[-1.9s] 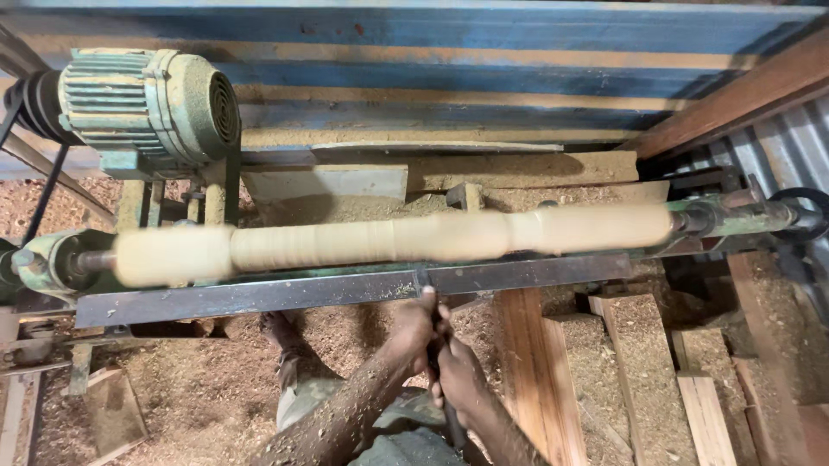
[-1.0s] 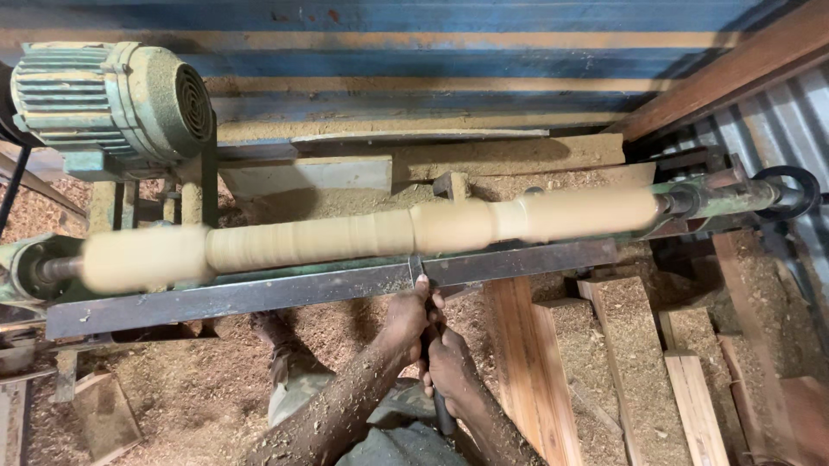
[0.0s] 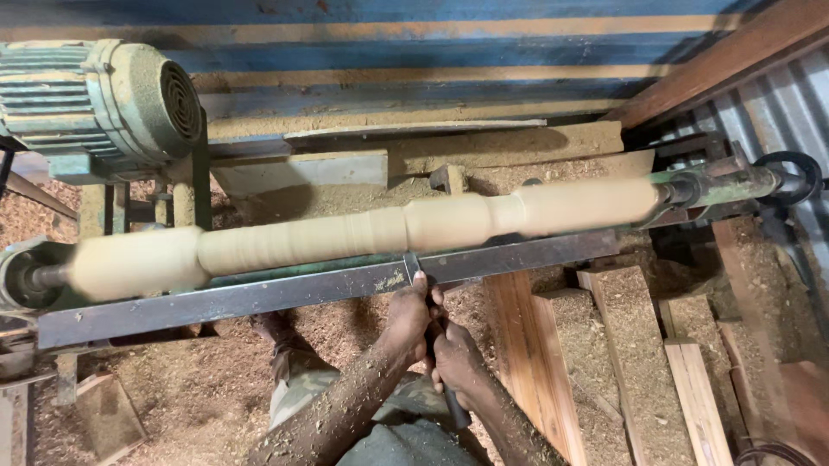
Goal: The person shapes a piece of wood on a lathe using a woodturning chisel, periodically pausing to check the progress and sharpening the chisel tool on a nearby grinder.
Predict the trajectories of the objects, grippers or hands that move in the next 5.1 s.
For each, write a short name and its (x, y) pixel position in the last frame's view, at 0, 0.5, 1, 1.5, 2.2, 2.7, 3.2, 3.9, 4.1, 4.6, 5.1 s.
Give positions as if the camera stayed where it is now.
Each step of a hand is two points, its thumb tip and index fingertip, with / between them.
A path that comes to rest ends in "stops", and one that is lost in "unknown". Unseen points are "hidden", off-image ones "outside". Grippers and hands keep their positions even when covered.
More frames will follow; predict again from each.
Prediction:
dark metal woodturning chisel: (433, 337) (427, 332) (433, 331) (417, 332) (411, 339) (437, 334) (426, 372) (460, 342) (441, 339) (420, 342) (414, 341)
left hand: (416, 277)/(433, 295) (420, 274)/(436, 290) (413, 276)/(430, 282) (416, 277)/(431, 290) (401, 278)/(415, 290) (454, 325)/(459, 323) (446, 356)/(446, 358) (421, 293)/(444, 295) (420, 282)/(442, 285) (408, 282)/(429, 295) (400, 281)/(423, 295)
right hand: (431, 325)/(422, 339) (429, 324)/(414, 342) (431, 315)/(422, 335) (420, 324)/(408, 340) (415, 323)/(401, 339) (554, 322)/(543, 333) (688, 167)/(694, 172) (505, 331)/(487, 329) (449, 363)/(438, 368) (418, 364)/(412, 357) (413, 361)/(405, 366)

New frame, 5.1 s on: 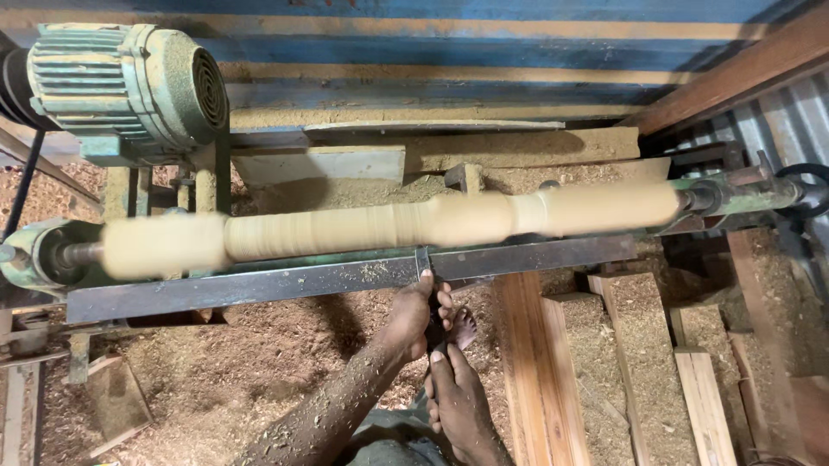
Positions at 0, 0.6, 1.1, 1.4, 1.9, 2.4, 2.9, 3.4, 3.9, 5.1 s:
dark metal woodturning chisel: (435, 335) (429, 335) (431, 338) (435, 329) (427, 335) (442, 332) (424, 330) (434, 324) (396, 329) (491, 327)
left hand: (422, 276)/(445, 291) (412, 276)/(435, 291) (409, 276)/(431, 291) (410, 275)/(433, 288) (422, 274)/(440, 289) (420, 275)/(439, 291) (412, 273)/(431, 285) (410, 268)/(430, 283) (408, 271)/(423, 291) (476, 270)/(495, 280)
right hand: (435, 355)/(426, 359) (430, 353)/(421, 354) (431, 354)/(422, 357) (445, 349)/(433, 348) (424, 357)/(421, 346) (448, 350)/(436, 349) (432, 349)/(422, 349) (442, 342)/(432, 335) (392, 352)/(390, 347) (490, 340)/(482, 347)

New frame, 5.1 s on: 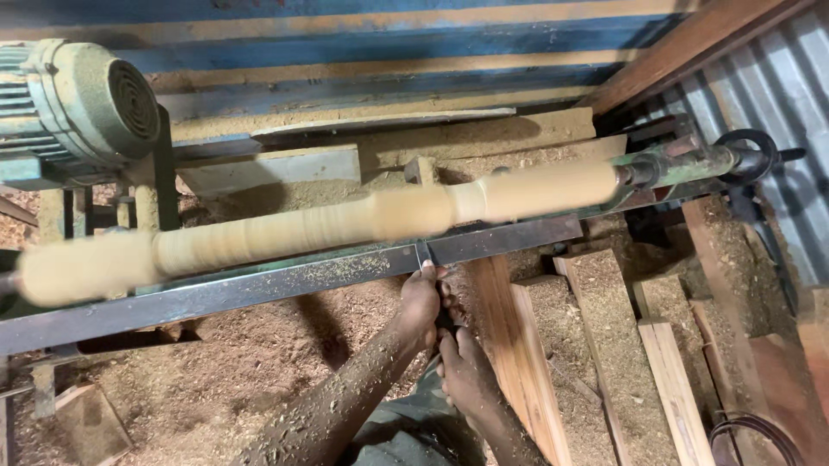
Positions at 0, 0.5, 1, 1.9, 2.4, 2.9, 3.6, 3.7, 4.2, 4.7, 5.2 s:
dark metal woodturning chisel: (443, 322) (432, 319) (421, 321) (451, 316) (440, 316) (432, 319) (445, 329) (448, 325) (439, 319) (431, 318) (428, 318)
left hand: (427, 266)/(446, 275) (415, 265)/(434, 275) (401, 267)/(420, 282) (431, 264)/(453, 271) (416, 263)/(438, 276) (409, 266)/(429, 280) (428, 271)/(450, 278) (436, 270)/(459, 278) (423, 263)/(436, 284) (416, 265)/(429, 284) (409, 263)/(424, 283)
right hand: (441, 335)/(436, 343) (431, 330)/(423, 338) (421, 333)/(418, 341) (450, 330)/(443, 335) (440, 328)/(433, 336) (431, 332)/(426, 336) (440, 340)/(436, 349) (446, 341)/(441, 347) (438, 331)/(431, 336) (432, 336)/(427, 343) (426, 335)/(426, 347)

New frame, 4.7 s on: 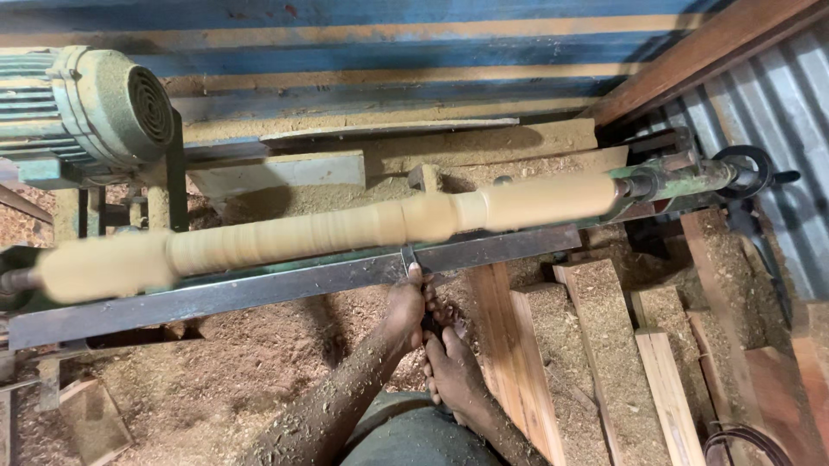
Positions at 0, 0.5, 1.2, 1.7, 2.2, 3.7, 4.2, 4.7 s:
left hand: (415, 270)/(426, 290) (408, 269)/(422, 289) (394, 272)/(409, 288) (408, 268)/(423, 285) (424, 266)/(436, 284) (397, 267)/(418, 283) (405, 270)/(420, 284) (420, 264)/(438, 282)

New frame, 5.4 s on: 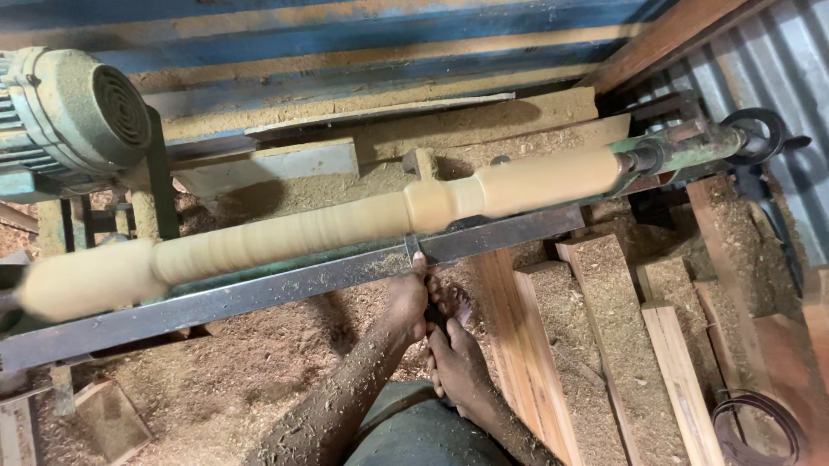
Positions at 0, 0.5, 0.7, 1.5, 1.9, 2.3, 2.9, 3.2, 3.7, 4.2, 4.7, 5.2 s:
dark metal woodturning chisel: (434, 316) (427, 315) (423, 316) (406, 323) (430, 316) (436, 314) (426, 317) (422, 317) (411, 321) (403, 324) (394, 326) (426, 318)
left hand: (419, 260)/(435, 276) (409, 259)/(427, 275) (404, 258)/(424, 274) (383, 268)/(403, 278) (409, 257)/(423, 279) (420, 255)/(436, 274) (410, 258)/(429, 275) (406, 258)/(426, 274) (397, 263)/(414, 279) (389, 265)/(409, 281) (372, 267)/(395, 282) (404, 260)/(422, 279)
right hand: (431, 328)/(429, 340) (424, 328)/(423, 341) (422, 330)/(421, 342) (405, 336)/(407, 346) (427, 327)/(424, 340) (435, 327)/(431, 338) (425, 331)/(427, 345) (420, 331)/(418, 343) (409, 336)/(408, 346) (403, 341)/(403, 344) (395, 342)/(394, 347) (427, 333)/(425, 344)

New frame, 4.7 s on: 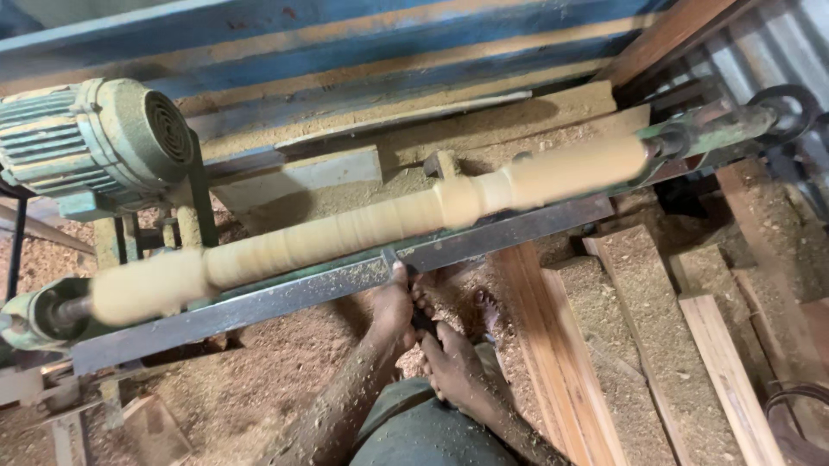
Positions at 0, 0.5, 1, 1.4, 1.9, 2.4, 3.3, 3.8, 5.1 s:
dark metal woodturning chisel: (421, 321) (452, 312) (501, 306) (485, 307) (483, 306) (490, 305) (476, 306) (488, 302) (479, 307)
left hand: (398, 265)/(420, 278) (428, 257)/(446, 274) (479, 252)/(498, 262) (461, 254)/(482, 265) (461, 253)/(482, 265) (471, 250)/(493, 258) (451, 255)/(471, 268) (467, 249)/(487, 263) (455, 253)/(474, 268)
right hand: (423, 335)/(422, 341) (454, 326)/(452, 337) (503, 319)/(498, 328) (488, 318)/(483, 329) (486, 318)/(480, 330) (492, 315)/(488, 329) (479, 317)/(473, 327) (488, 315)/(484, 327) (480, 320)/(477, 326)

